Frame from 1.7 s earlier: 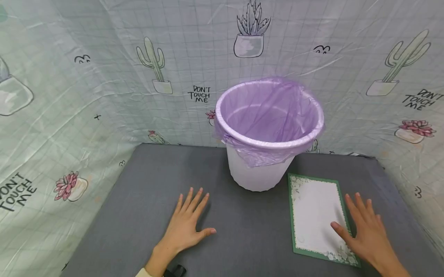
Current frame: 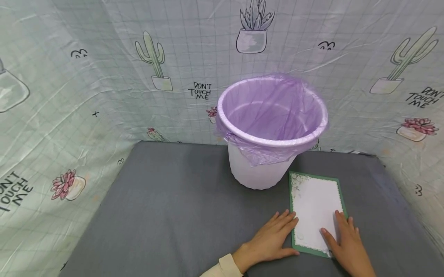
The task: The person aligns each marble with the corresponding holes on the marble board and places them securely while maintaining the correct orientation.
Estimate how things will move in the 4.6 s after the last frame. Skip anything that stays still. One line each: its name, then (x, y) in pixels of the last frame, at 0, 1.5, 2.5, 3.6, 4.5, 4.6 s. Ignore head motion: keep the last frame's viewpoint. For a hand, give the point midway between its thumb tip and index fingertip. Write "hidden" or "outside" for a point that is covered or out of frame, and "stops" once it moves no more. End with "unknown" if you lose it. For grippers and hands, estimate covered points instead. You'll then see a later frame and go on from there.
white paper sheet with green floral border: (318, 214) (317, 215) (314, 222) (274, 238) (274, 217) (272, 215)
left hand: (298, 238) (296, 217) (295, 214) (259, 218) (224, 206) (222, 203)
right hand: (330, 221) (329, 224) (333, 224) (309, 216) (323, 212) (322, 211)

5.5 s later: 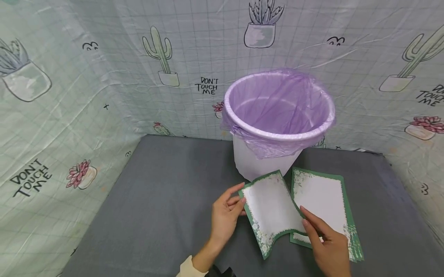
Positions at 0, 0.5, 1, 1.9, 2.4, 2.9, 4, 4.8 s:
white paper sheet with green floral border: (272, 211) (267, 207) (269, 216) (280, 226) (273, 227) (268, 229) (264, 223) (264, 223)
left hand: (243, 193) (255, 196) (249, 195) (257, 204) (256, 208) (254, 212) (255, 199) (260, 205)
right hand: (304, 217) (277, 226) (279, 219) (293, 216) (291, 219) (296, 221) (277, 230) (273, 228)

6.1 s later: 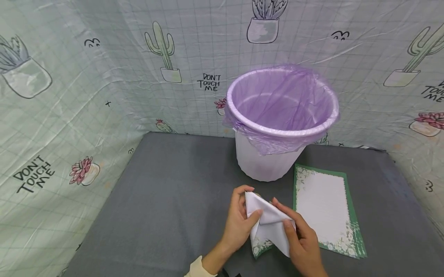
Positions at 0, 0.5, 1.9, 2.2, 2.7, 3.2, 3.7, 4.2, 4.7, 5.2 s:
white paper sheet with green floral border: (269, 223) (271, 222) (275, 227) (273, 225) (270, 226) (269, 232) (272, 241) (274, 242) (279, 242) (261, 225)
left hand: (257, 201) (258, 208) (276, 215) (278, 213) (261, 204) (248, 203) (264, 215) (269, 221) (286, 244) (263, 223)
right hand: (282, 213) (279, 212) (295, 219) (296, 221) (295, 211) (300, 213) (296, 220) (287, 217) (292, 210) (275, 219)

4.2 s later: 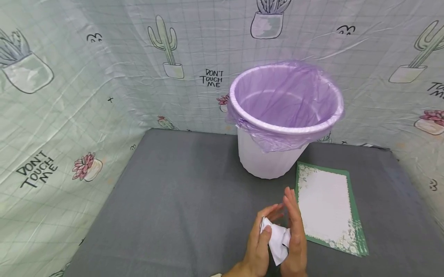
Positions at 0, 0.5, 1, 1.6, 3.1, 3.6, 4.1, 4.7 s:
white paper sheet with green floral border: (277, 239) (282, 240) (263, 223) (273, 221) (266, 243) (271, 246) (262, 239) (268, 225)
left hand: (271, 219) (288, 242) (265, 221) (263, 221) (267, 238) (263, 244) (251, 229) (258, 222)
right hand: (290, 214) (296, 208) (277, 217) (282, 222) (280, 253) (279, 255) (270, 245) (271, 231)

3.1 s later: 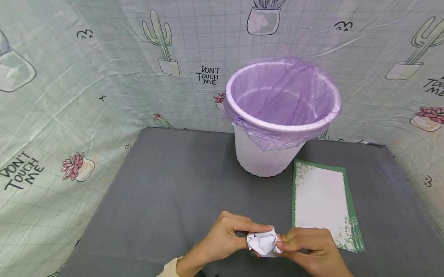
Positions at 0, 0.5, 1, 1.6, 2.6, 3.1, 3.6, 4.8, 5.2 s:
white paper sheet with green floral border: (264, 242) (268, 246) (259, 238) (265, 225) (272, 223) (269, 226) (264, 226) (263, 247) (266, 243)
left hand: (265, 238) (260, 243) (248, 229) (255, 221) (269, 240) (264, 234) (262, 235) (257, 242) (262, 242)
right hand: (278, 252) (276, 255) (267, 244) (268, 230) (280, 228) (278, 226) (269, 229) (277, 257) (271, 251)

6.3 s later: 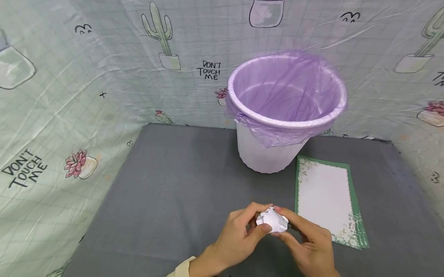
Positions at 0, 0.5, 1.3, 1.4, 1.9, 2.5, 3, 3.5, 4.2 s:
white paper sheet with green floral border: (272, 221) (268, 230) (271, 220) (267, 219) (263, 213) (249, 197) (240, 171) (240, 136) (264, 101)
left hand: (270, 219) (270, 233) (271, 222) (270, 220) (264, 211) (246, 196) (237, 171) (235, 137) (262, 101)
right hand: (277, 224) (272, 232) (272, 225) (271, 223) (267, 213) (313, 154) (321, 127) stops

